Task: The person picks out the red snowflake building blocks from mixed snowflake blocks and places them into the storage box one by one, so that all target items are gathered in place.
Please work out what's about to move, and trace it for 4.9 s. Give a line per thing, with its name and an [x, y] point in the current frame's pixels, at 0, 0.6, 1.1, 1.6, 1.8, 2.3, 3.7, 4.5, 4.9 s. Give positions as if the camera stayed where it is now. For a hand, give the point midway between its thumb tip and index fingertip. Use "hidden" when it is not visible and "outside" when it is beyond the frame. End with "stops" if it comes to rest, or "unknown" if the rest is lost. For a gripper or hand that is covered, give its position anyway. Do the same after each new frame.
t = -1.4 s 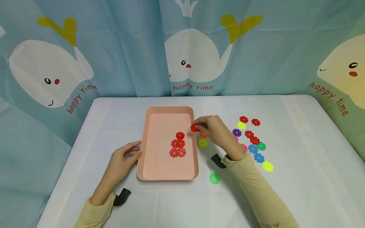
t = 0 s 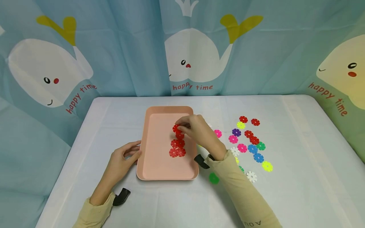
red snowflake block: [177, 129] [173, 130] [170, 132] [169, 133] [169, 133] stops
right hand: [184, 128] [179, 130] [176, 132] [175, 133] [175, 133] [176, 133] [183, 132] [195, 131] [200, 131]

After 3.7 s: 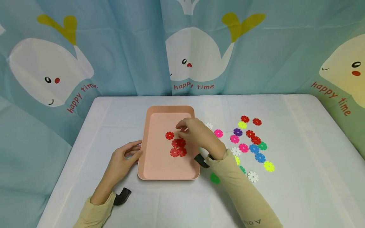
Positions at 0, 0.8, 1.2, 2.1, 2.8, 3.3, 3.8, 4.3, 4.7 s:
right hand: [184, 132] [196, 131] [201, 131] [218, 131] [229, 134] [235, 134] [239, 134] [243, 133] [247, 132]

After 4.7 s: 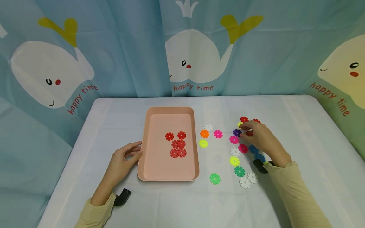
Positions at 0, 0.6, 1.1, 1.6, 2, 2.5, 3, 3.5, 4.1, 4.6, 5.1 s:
red snowflake block: [249, 134] [249, 134] [249, 134] [249, 134] [250, 134] [250, 134] [250, 134] [251, 133] [247, 132] [242, 133] [237, 133]
right hand: [247, 133] [250, 133] [253, 135] [253, 135] [254, 135] [254, 135] [255, 135] [256, 131] [251, 130] [247, 132] [242, 133]

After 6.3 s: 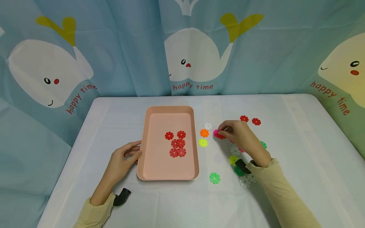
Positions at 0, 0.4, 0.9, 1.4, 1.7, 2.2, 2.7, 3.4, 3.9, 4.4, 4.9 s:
red snowflake block: [221, 135] [214, 134] [205, 132] [198, 131] [196, 130] [192, 129] [188, 129] [183, 129] [181, 129] stops
right hand: [226, 134] [219, 134] [211, 131] [203, 130] [200, 129] [196, 129] [193, 127] [187, 127] [185, 128] stops

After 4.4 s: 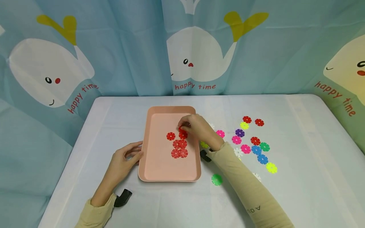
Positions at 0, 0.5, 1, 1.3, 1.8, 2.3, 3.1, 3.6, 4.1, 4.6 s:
right hand: [187, 129] [186, 129] [185, 129] [186, 130] [191, 130] [199, 130] [214, 131] [224, 131] [234, 131] [242, 132]

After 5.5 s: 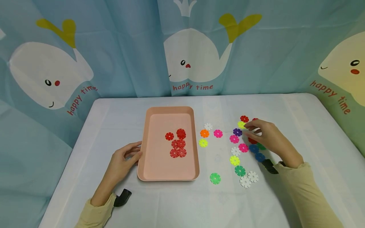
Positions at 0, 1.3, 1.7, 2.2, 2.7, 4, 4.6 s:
red snowflake block: [253, 140] [253, 139] [252, 139] [249, 137] [242, 136] [216, 131] [206, 128]
right hand: [252, 133] [256, 140] [256, 141] [254, 139] [247, 136] [223, 131] [212, 128]

